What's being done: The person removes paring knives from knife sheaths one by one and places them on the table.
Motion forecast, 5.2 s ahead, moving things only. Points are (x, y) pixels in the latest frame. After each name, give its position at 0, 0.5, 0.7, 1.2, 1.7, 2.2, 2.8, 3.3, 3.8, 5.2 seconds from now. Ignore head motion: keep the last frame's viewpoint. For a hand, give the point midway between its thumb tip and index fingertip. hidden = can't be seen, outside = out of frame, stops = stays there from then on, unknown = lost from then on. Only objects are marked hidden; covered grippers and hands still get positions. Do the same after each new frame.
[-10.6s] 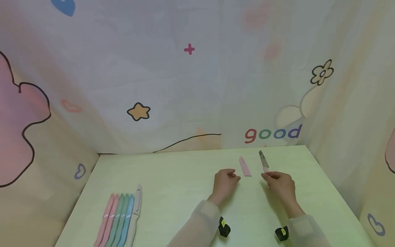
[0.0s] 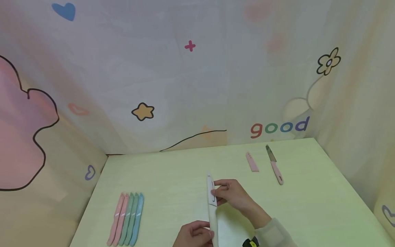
white-handled paring knife: (212, 211) (216, 213) (217, 215) (216, 216) (218, 218) (217, 215) (217, 214) (219, 217) stops
white knife sheath: (211, 190) (214, 192) (214, 192) (214, 193) (216, 194) (214, 191) (214, 191) (217, 194) stops
left hand: (214, 223) (215, 206) (216, 203) (217, 201) (218, 202) (217, 200) (218, 200) (220, 199) (218, 193) (219, 192)
right hand: (211, 184) (214, 186) (214, 186) (215, 188) (216, 189) (217, 198) (216, 218) (216, 220) (217, 223) (217, 219)

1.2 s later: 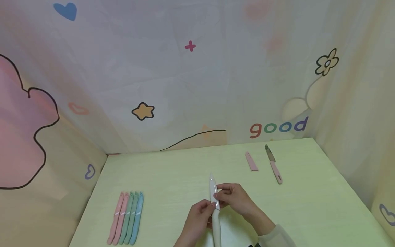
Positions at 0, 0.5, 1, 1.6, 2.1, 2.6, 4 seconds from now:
left hand: (217, 200) (218, 201) (217, 199) (217, 199) (219, 198) (218, 192) (218, 191)
right hand: (214, 187) (216, 188) (216, 197) (215, 217) (216, 219) (217, 221) (217, 218)

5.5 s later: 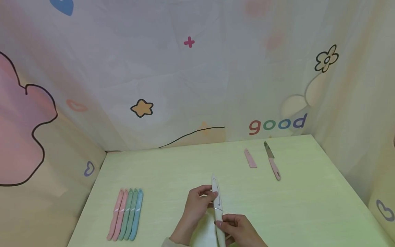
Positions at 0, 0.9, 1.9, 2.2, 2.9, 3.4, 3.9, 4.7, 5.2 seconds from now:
white-handled paring knife: (218, 215) (217, 217) (216, 224) (216, 226) (215, 229) (217, 226) (219, 223) (231, 214) (246, 208)
white knife sheath: (216, 193) (214, 190) (209, 185) (208, 184) (201, 178) (199, 177) (200, 179) (210, 185) (219, 189)
left hand: (217, 185) (215, 183) (210, 178) (209, 177) (202, 172) (201, 171) (201, 174) (211, 180) (219, 184)
right hand: (216, 217) (215, 222) (214, 229) (215, 232) (214, 236) (216, 234) (218, 230) (229, 217) (242, 211)

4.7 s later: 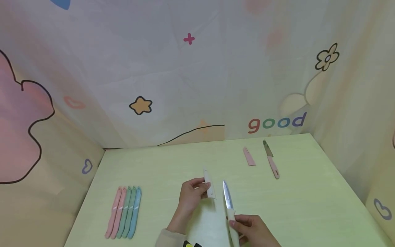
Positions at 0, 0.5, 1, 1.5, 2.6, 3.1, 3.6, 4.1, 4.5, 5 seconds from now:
white-handled paring knife: (230, 212) (244, 207) (249, 200) (244, 179) (234, 165) (232, 160) (231, 158) stops
white knife sheath: (209, 184) (218, 187) (222, 188) (220, 176) (216, 162) (218, 158) (219, 156) stops
left hand: (210, 178) (218, 182) (223, 184) (220, 173) (215, 159) (217, 156) stops
right hand: (227, 215) (241, 209) (246, 201) (242, 180) (234, 165) (232, 161) stops

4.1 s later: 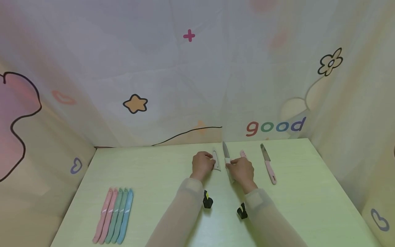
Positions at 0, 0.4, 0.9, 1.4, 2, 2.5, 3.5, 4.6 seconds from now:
left hand: (214, 157) (214, 157) (215, 156) (213, 159) (209, 170) (193, 181) (145, 209) (138, 216)
right hand: (228, 160) (226, 161) (227, 162) (227, 169) (216, 180) (198, 189) (162, 206) (148, 203)

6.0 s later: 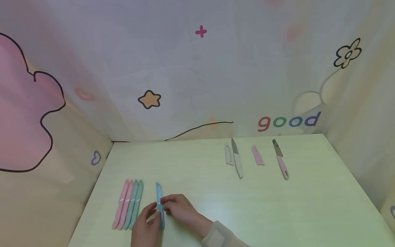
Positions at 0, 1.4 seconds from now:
left hand: (161, 201) (165, 188)

